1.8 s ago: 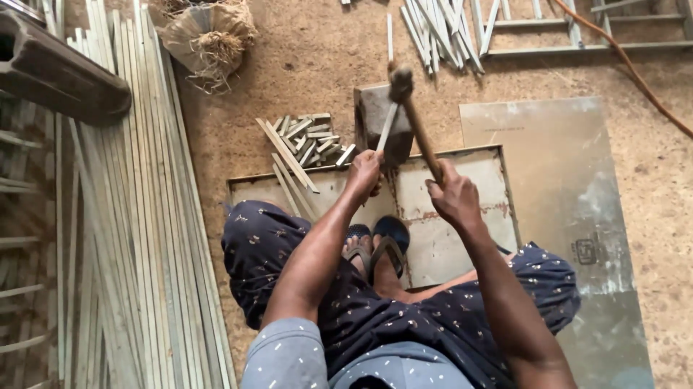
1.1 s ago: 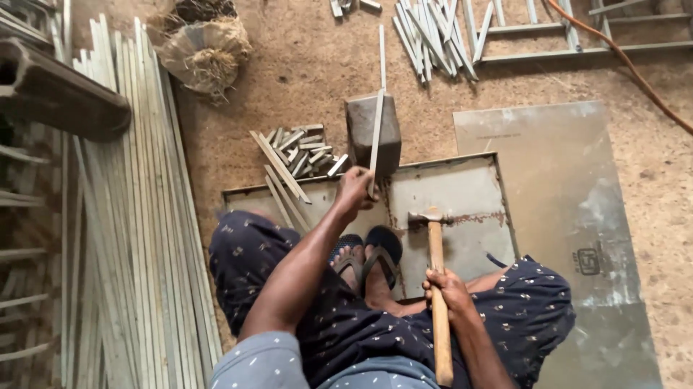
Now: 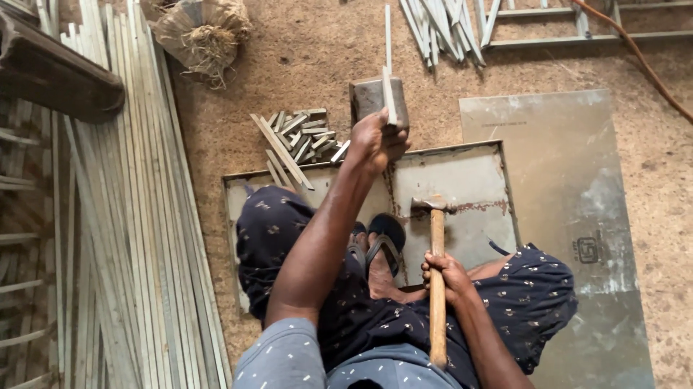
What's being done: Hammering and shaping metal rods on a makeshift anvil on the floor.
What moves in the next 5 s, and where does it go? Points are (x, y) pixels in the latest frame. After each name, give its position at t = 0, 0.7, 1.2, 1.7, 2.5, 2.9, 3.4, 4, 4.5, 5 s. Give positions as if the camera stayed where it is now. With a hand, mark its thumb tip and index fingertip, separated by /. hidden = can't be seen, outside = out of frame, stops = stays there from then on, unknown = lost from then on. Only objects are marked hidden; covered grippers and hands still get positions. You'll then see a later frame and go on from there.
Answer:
ball-peen hammer with wooden handle: (437, 276) (528, 168) (450, 135) (429, 136) (460, 134) (456, 98) (457, 250) (447, 266) (445, 265) (448, 255)
short square metal rod: (389, 97) (384, 104) (395, 107) (387, 129) (384, 127) (386, 148) (382, 131) (377, 98) (381, 113) (378, 127)
left hand: (381, 110)/(390, 116) (386, 137)/(386, 146) (388, 139)/(392, 149) (386, 152)/(392, 164) (386, 158)/(393, 171) (388, 181)/(394, 192) (383, 162)/(385, 168) (373, 113)/(391, 115) (383, 138)/(393, 144) (377, 143)/(381, 154)
right hand: (427, 255)/(428, 254) (487, 226)/(503, 202) (440, 173)/(450, 159) (442, 173)/(452, 160) (445, 164)/(457, 150) (447, 136)/(456, 130) (442, 246)/(446, 244) (437, 251)/(439, 253) (435, 248)/(438, 249) (434, 252)/(438, 241)

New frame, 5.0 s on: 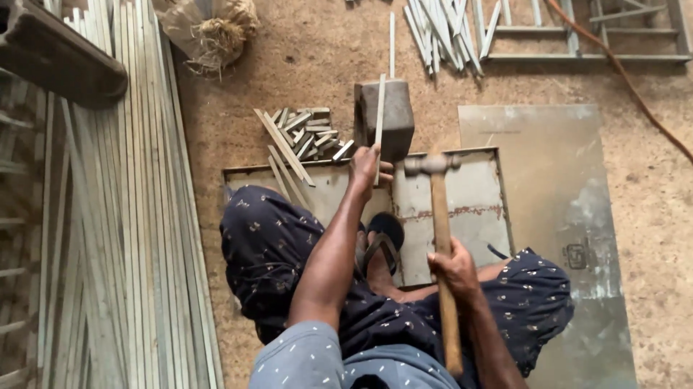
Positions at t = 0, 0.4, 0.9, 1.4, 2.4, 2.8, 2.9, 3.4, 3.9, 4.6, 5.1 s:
ball-peen hammer with wooden handle: (444, 257) (472, 99) (459, 187) (450, 263) (460, 237) (452, 243) (444, 248) (447, 258) (483, 133) (444, 135) (508, 100)
short square metal rod: (379, 130) (381, 133) (389, 139) (388, 134) (405, 129) (402, 114) (391, 122) (376, 154) (389, 145) (392, 154) (389, 146)
left hand: (378, 145)/(381, 156) (378, 154)/(382, 170) (386, 158)/(387, 171) (386, 155)/(392, 165) (412, 149)/(418, 161) (408, 139)/(412, 147) (396, 143)/(400, 149) (379, 160)/(382, 174) (391, 162)/(395, 174) (396, 167)/(398, 182) (391, 161)/(393, 173)
right hand: (431, 254)/(434, 243) (450, 144)/(468, 126) (445, 199)/(452, 185) (436, 244)/(438, 244) (437, 215)/(441, 220) (435, 222)/(437, 221) (430, 222)/(433, 221) (425, 221)/(430, 225) (465, 150)/(476, 136) (437, 133)/(449, 120) (483, 125)/(497, 115)

